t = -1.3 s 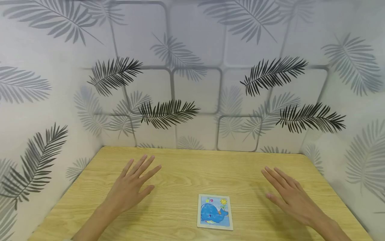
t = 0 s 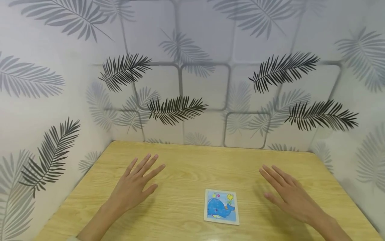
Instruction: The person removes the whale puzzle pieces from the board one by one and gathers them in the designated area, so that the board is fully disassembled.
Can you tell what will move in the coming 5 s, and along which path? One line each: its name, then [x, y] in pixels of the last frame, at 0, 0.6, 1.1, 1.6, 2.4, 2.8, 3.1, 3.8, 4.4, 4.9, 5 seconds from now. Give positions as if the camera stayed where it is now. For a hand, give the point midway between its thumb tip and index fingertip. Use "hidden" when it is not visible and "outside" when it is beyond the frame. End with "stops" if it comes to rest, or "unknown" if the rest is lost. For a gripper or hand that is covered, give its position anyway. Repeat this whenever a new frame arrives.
left hand: [164, 171] [167, 171] [169, 172] [179, 179] [207, 198] [211, 205] stops
right hand: [258, 176] [259, 177] [258, 178] [249, 179] [221, 187] [215, 190] [211, 189] [211, 188] [211, 191] [212, 189] [215, 187]

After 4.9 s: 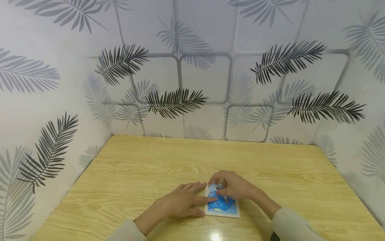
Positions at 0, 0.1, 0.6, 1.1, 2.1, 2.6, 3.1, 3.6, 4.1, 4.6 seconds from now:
light blue corner puzzle piece with whale's forehead: [214, 189] [216, 188] [233, 185] [246, 186] [250, 190] stops
right hand: [212, 183] [215, 182] [232, 179] [244, 180] [246, 183] [234, 179] [219, 185] [218, 185] [218, 186] [224, 180]

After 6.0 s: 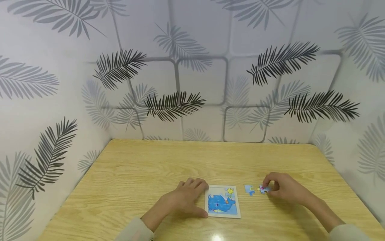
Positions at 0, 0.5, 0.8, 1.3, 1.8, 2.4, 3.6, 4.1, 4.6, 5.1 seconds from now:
corner puzzle piece with yellow flower: [230, 191] [230, 191] [230, 191] [230, 191] [231, 191] [231, 191] [272, 190] [281, 191] stops
right hand: [260, 185] [260, 186] [257, 182] [232, 184] [226, 190] [227, 189] [266, 183] [275, 185] [274, 184] [248, 184]

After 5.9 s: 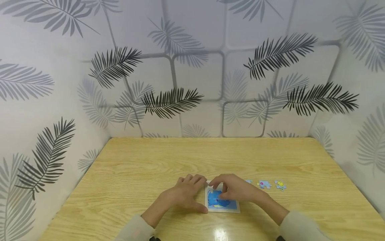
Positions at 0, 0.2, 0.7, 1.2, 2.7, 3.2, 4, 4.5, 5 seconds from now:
blue puzzle piece with whale's head: [212, 195] [212, 195] [212, 194] [212, 194] [254, 197] stops
right hand: [213, 185] [211, 188] [209, 189] [209, 191] [248, 192] [248, 193] [236, 187] [218, 188] [217, 189]

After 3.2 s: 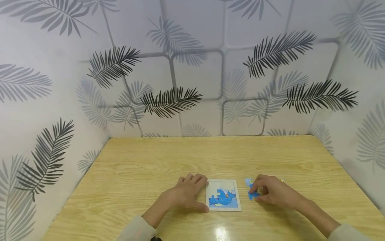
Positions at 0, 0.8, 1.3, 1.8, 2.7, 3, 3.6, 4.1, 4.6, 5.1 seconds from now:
blue puzzle piece with whale's back: [223, 194] [223, 194] [223, 194] [221, 193] [227, 187] [241, 188] [263, 192] [269, 195] stops
right hand: [249, 191] [236, 185] [219, 187] [218, 188] [226, 182] [238, 183] [259, 185] [264, 189] [264, 189] [251, 183]

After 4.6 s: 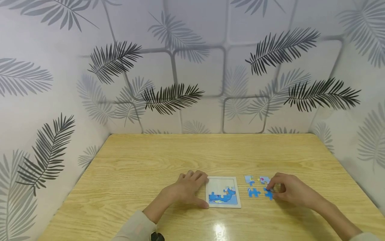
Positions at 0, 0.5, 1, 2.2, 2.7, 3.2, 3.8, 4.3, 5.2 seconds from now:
blue puzzle piece with whale's tail: [231, 192] [231, 192] [231, 192] [231, 190] [251, 186] [271, 187] [286, 194] stops
right hand: [264, 187] [252, 180] [232, 183] [228, 184] [247, 181] [265, 182] [281, 189] [280, 189] [235, 183]

